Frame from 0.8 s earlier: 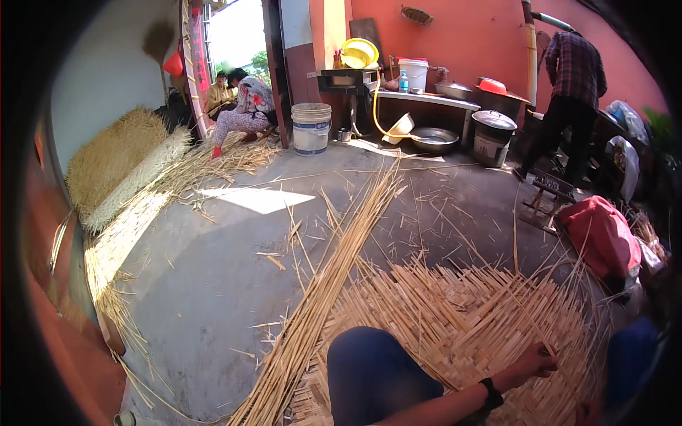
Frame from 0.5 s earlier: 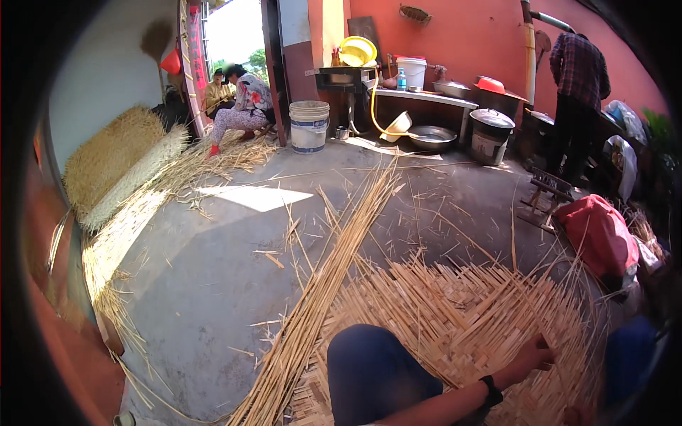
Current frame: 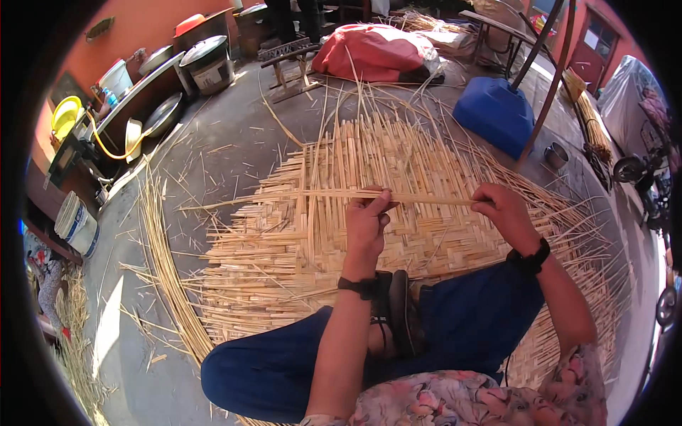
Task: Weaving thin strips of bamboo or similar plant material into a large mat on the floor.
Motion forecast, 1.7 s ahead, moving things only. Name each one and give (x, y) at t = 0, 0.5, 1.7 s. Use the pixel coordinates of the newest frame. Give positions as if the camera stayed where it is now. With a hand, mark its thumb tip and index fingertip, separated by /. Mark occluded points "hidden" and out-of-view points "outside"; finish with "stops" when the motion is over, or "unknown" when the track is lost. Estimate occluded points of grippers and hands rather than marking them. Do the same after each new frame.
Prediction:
long thin bamboo strip: (336, 194) (366, 208) (396, 209)
left hand: (388, 194)/(383, 191) (348, 200)/(357, 201) (392, 202)/(385, 205)
right hand: (477, 211)/(481, 204) (470, 219)/(471, 212) (494, 224)/(485, 214)

